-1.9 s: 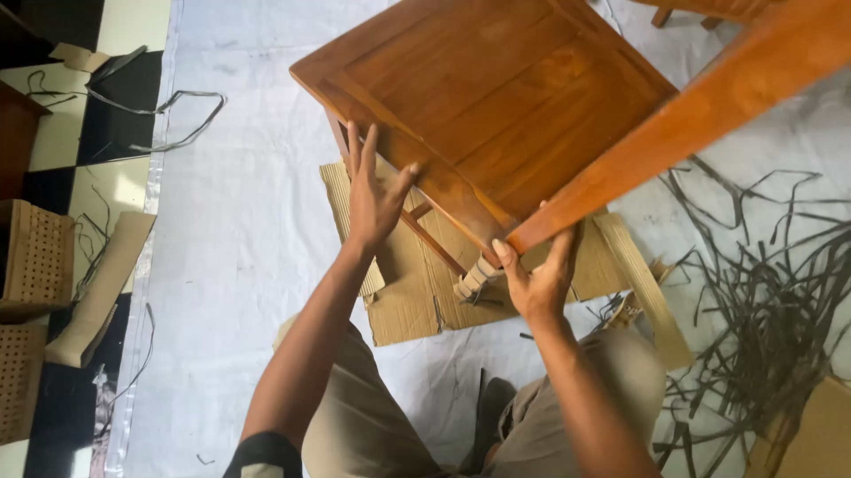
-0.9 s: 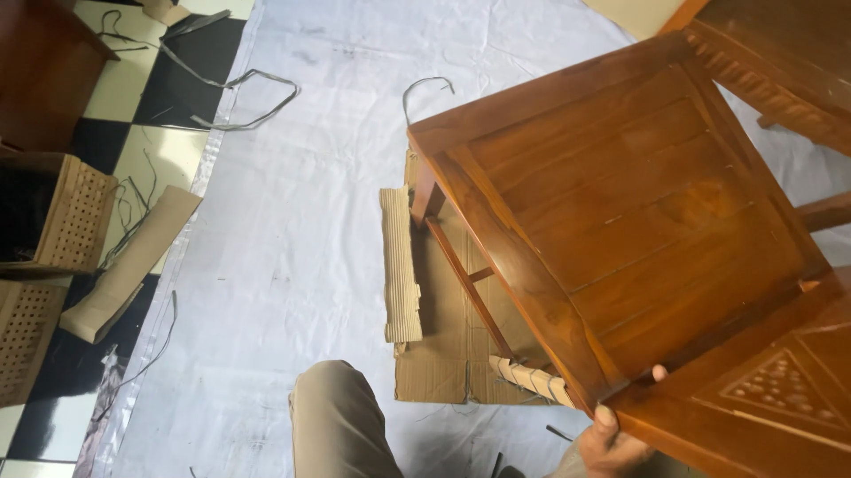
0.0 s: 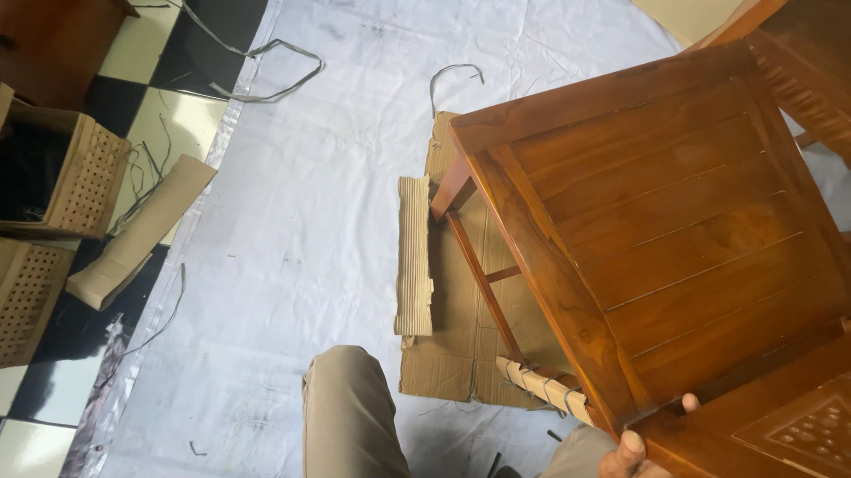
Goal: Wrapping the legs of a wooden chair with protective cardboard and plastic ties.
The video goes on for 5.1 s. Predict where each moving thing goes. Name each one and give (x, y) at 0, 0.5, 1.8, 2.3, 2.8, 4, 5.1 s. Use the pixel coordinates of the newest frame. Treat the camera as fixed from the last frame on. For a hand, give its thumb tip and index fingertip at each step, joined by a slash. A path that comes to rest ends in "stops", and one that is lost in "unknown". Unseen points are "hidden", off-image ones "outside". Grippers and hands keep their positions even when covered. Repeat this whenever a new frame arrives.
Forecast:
wooden chair: (659, 236) (660, 236) (628, 235) (607, 200) (622, 198) (600, 179) (581, 178)
wide corrugated cardboard strip: (414, 256) (414, 256) (414, 256) (414, 256) (414, 256) (414, 256) (347, 254)

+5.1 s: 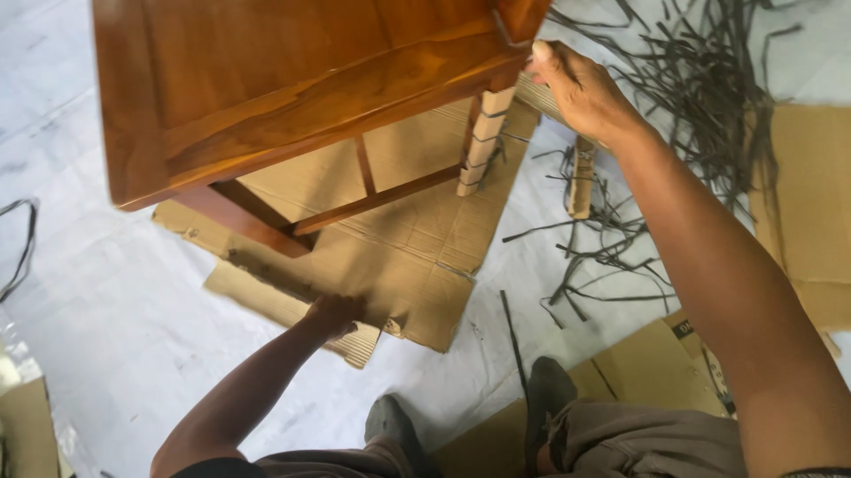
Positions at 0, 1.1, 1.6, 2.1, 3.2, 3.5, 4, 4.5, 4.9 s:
wooden chair: (312, 53) (330, 60) stops
wide corrugated cardboard strip: (290, 312) (345, 383) stops
folded corrugated cardboard strip: (581, 173) (534, 186) (425, 300) (388, 226) (393, 207) (387, 208) (386, 209) (390, 216) (398, 220)
left hand: (351, 330)/(357, 307) (430, 272)/(435, 258) (419, 279)/(427, 267) (385, 248)/(372, 224) (393, 230)/(374, 193) (376, 232)/(368, 206) (378, 231)/(368, 208) (373, 241)/(364, 218) (357, 243)/(363, 233)
right hand: (541, 54)/(528, 62) (524, 231)/(525, 224) (463, 352)/(458, 333) (507, 204)/(505, 192) (437, 202)/(414, 184) (439, 201)/(412, 182) (437, 201)/(414, 183) (435, 211)/(419, 191) (450, 206)/(443, 199)

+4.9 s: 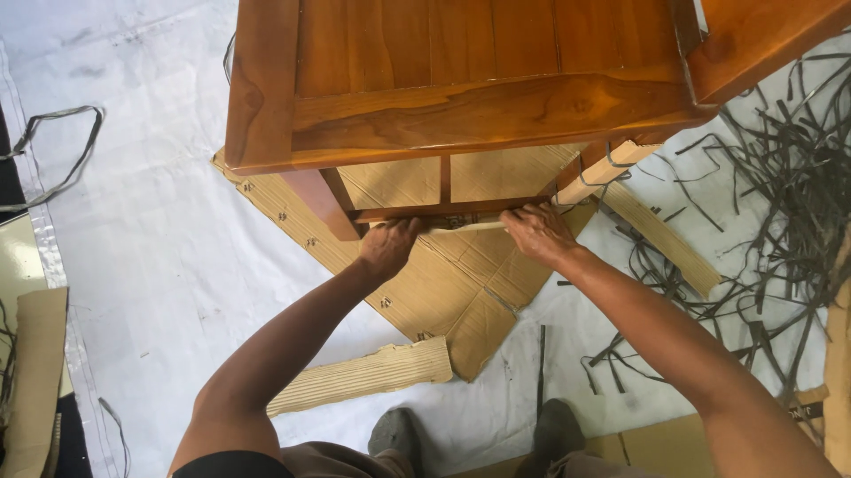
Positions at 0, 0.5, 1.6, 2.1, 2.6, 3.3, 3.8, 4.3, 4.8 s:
folded corrugated cardboard strip: (455, 227) (452, 212) (451, 208) stops
narrow corrugated cardboard strip: (658, 236) (658, 236) (658, 236) (643, 214) (649, 185) (582, 213) stops
black plastic tie: hidden hidden hidden hidden hidden (631, 255) (536, 264) (490, 247) (484, 239)
left hand: (406, 239)/(415, 231) (406, 216)/(408, 208) (434, 235)/(441, 192) (496, 281)/(512, 260) (497, 285)/(508, 267) (483, 285)/(492, 267) (491, 285)/(514, 262) (450, 252)/(445, 255) (481, 241)/(474, 240)
right hand: (508, 226)/(503, 217) (509, 215)/(507, 200) (531, 241)/(521, 219) (654, 272)/(653, 262) (667, 244)/(662, 234) (630, 266)/(622, 264) (549, 291)/(540, 284) (529, 255)/(523, 244) (494, 254)/(484, 239)

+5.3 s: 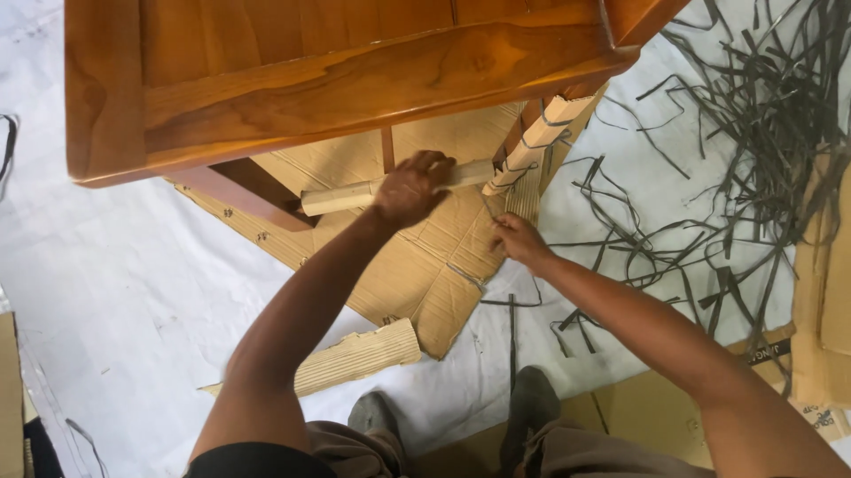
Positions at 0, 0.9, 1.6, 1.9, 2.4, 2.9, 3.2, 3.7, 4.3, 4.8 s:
black plastic tie: (499, 226) (484, 236) (475, 223) (477, 220) (475, 224) (471, 197) (468, 178) stops
left hand: (448, 189)/(452, 163) (466, 164)/(461, 163) (473, 157)/(460, 167) (464, 176)/(458, 152) (465, 169)/(456, 168) (465, 172)/(466, 170) (465, 177)/(466, 173) (465, 178)/(467, 178) (466, 181)/(464, 182) (465, 177)/(461, 175)
right hand: (493, 226)/(490, 222) (465, 189)/(464, 190) (477, 171)/(466, 195) (474, 170)/(465, 196) (470, 172)/(456, 202) (471, 210)/(468, 211) (473, 177)/(468, 188) (465, 141)/(458, 153) (478, 142)/(466, 143) (473, 204)/(471, 203)

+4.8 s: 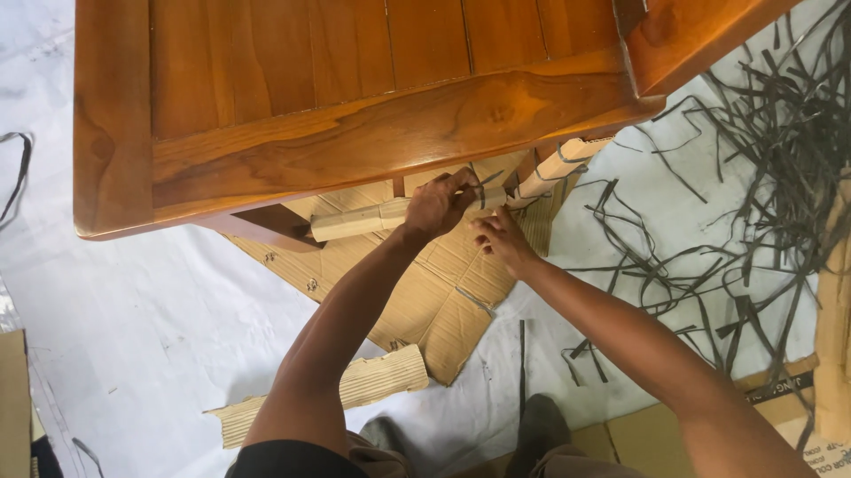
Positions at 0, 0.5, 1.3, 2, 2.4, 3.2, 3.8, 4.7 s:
left hand: (475, 195)/(472, 192) (473, 189)/(475, 187) (472, 193)/(478, 191) (471, 199)/(478, 194) (471, 197)/(477, 191) (471, 190)/(476, 187) (470, 204)/(474, 195) (467, 179)/(463, 184)
right hand: (483, 219)/(481, 217) (468, 207)/(468, 217) (492, 233)/(488, 229) (485, 201)/(487, 197) (482, 194)/(496, 188) (484, 193)/(480, 192) (480, 196)/(482, 202) (496, 211)/(491, 203)

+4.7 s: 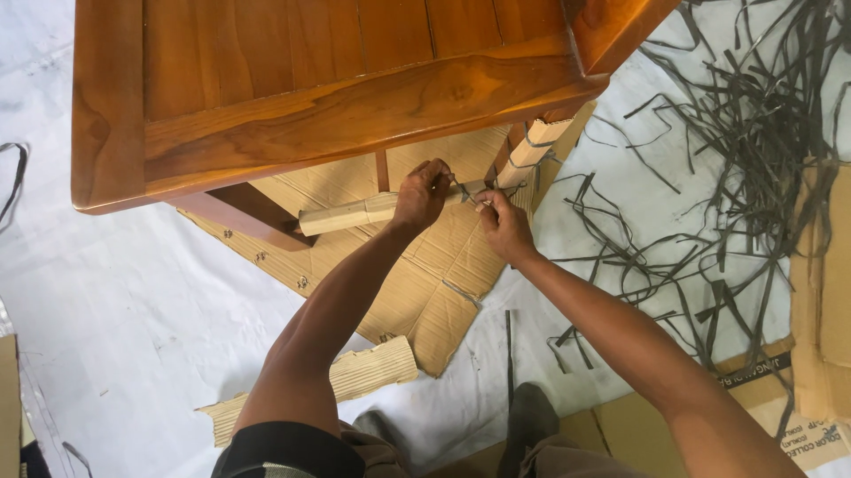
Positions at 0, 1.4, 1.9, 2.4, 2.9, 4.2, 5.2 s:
left hand: (453, 177)/(450, 183) (463, 187)/(462, 186) (457, 194)/(461, 187) stops
right hand: (482, 208)/(477, 201) (462, 197)/(465, 189) (469, 194)/(468, 189) (465, 194)/(468, 191) (467, 198)/(464, 192) (466, 204)/(465, 195) (478, 237)/(474, 238)

